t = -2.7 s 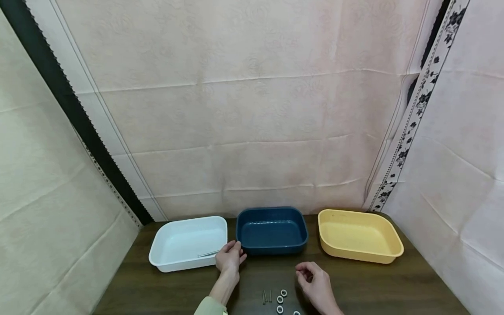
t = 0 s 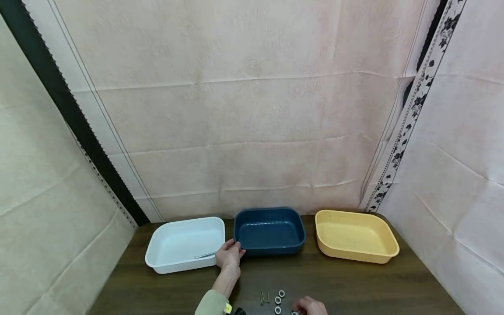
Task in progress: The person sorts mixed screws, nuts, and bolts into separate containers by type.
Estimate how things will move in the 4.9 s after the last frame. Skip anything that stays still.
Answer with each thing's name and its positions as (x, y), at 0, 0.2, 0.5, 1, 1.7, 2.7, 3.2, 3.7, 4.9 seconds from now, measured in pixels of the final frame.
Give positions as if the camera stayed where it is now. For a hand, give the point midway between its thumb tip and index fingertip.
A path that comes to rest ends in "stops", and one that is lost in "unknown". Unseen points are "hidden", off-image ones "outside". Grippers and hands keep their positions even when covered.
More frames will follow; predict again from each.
silver hex nut: hidden hidden (298, 284) (295, 250) (287, 234) hidden hidden hidden hidden

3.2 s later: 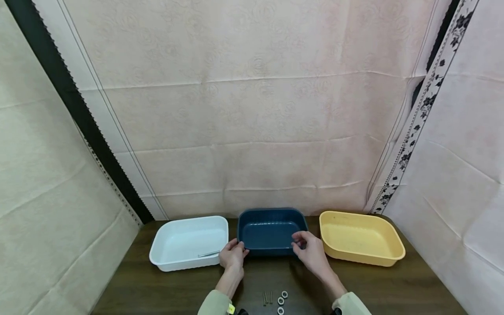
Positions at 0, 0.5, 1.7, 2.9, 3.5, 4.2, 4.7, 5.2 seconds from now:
silver hex nut: (284, 294) (284, 294) (284, 294) (285, 294) (289, 286) (292, 253) (289, 239) (289, 235)
right hand: (291, 241) (289, 265) (282, 295) (280, 298) (284, 289) (289, 255) (286, 240) (286, 236)

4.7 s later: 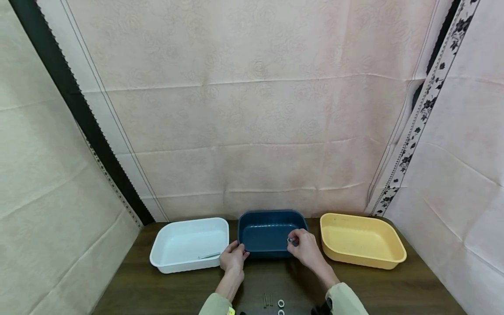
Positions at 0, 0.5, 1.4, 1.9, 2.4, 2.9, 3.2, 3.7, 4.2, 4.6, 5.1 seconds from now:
silver hex nut: (281, 304) (281, 304) (281, 304) (281, 304) (281, 304) (281, 304) (281, 304) (281, 304) (281, 304) (282, 303) (287, 293)
right hand: (287, 242) (286, 238) (289, 236) (288, 244) (288, 269) (282, 296) (280, 301) (277, 305) (276, 307) (277, 307) (281, 295)

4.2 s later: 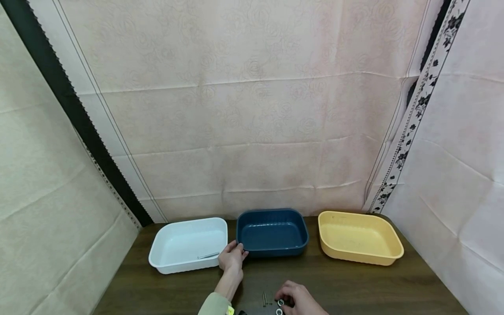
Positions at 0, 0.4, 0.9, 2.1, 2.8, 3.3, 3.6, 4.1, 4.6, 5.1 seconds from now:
silver hex nut: (280, 303) (282, 302) (286, 292) (287, 243) (287, 238) (285, 244) stops
right hand: (275, 306) (277, 305) (280, 294) (283, 244) (284, 239) (285, 236) (286, 236) (288, 250) (286, 274) (279, 300)

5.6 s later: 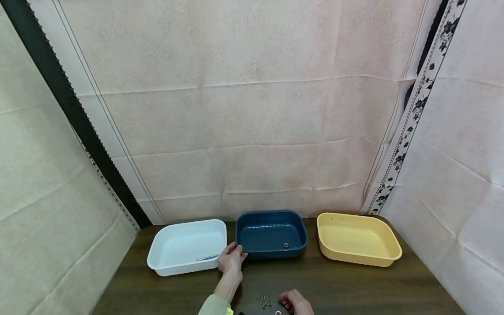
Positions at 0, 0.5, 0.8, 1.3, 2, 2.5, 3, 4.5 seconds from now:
silver hex nut: (278, 313) (278, 313) (278, 313) (279, 313) (284, 299) (288, 263) (288, 244) hidden
right hand: (277, 307) (278, 310) (277, 311) (275, 314) (278, 301) (285, 265) (285, 245) (316, 243)

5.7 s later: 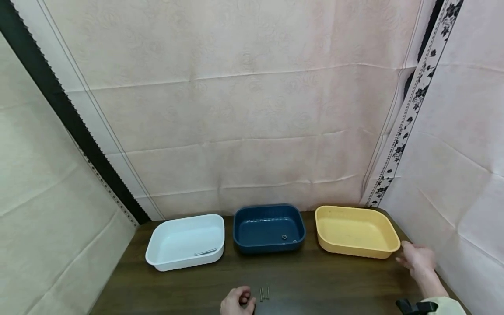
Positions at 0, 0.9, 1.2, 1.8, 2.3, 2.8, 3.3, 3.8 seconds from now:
thin brass screw: (261, 294) (261, 294) (261, 294) (261, 293) (257, 290) (259, 269) (282, 248) (306, 236)
left hand: (251, 294) (258, 296) (260, 295) (258, 295) (254, 293) (257, 272) (279, 251) (303, 238)

